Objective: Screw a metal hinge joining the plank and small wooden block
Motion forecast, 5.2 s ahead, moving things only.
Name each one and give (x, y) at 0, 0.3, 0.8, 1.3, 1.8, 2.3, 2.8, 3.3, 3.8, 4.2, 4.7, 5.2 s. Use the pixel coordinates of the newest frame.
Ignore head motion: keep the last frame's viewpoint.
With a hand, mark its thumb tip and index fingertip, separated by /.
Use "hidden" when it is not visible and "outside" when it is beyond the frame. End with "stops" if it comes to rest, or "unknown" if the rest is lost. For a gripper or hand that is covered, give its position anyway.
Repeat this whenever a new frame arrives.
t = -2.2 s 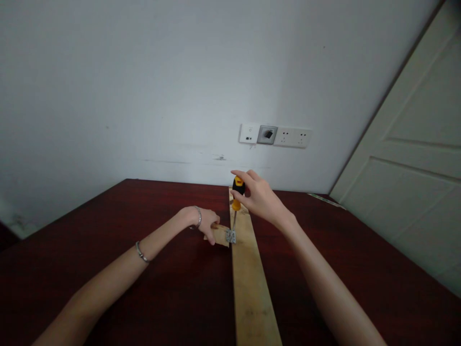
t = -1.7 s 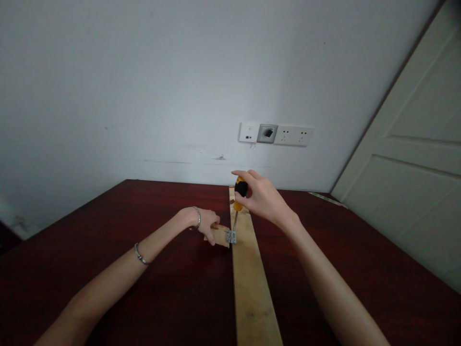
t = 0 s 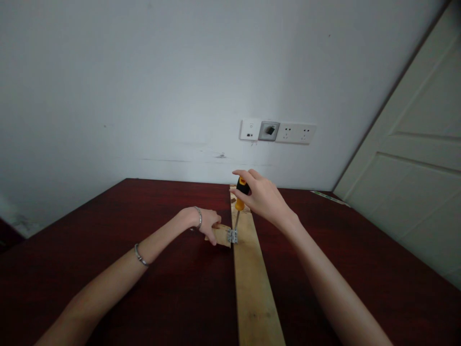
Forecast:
yellow and black screwdriver: (241, 200) (241, 200) (240, 199) (239, 200) (240, 199) (248, 197) (246, 199) (248, 200) (258, 195) (266, 193) stops
left hand: (215, 247)/(215, 230) (214, 246)/(215, 229) (214, 247)/(216, 229) (214, 245)/(216, 230) (213, 248)/(215, 231) (213, 249)/(216, 232) (213, 250)/(218, 233) (219, 232)/(227, 218) (234, 232)/(234, 229) (233, 236)/(231, 232) stops
right hand: (235, 191)/(234, 173) (236, 191)/(233, 173) (237, 191)/(233, 172) (234, 190)/(233, 172) (239, 190)/(234, 168) (247, 186)/(243, 167) (245, 190)/(241, 175) (248, 190)/(243, 177) (258, 184)/(255, 168) (266, 181)/(264, 164) stops

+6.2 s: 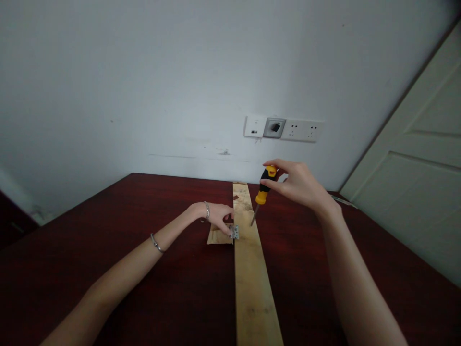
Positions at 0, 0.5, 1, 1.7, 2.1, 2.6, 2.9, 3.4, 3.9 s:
yellow and black screwdriver: (263, 193) (251, 190) (247, 194) (245, 195) stops
left hand: (228, 235)/(232, 221) (222, 253)/(230, 225) (219, 251)/(229, 226) (219, 252)/(229, 228) (219, 252)/(229, 227) (219, 252)/(228, 224) (219, 253)/(228, 224) (219, 252)/(228, 225) (217, 248)/(228, 226)
right hand: (264, 180)/(261, 167) (253, 179)/(251, 163) (248, 183)/(245, 166) (246, 184)/(243, 167) (246, 184)/(241, 168) (242, 184)/(241, 167) (239, 184)/(241, 166) stops

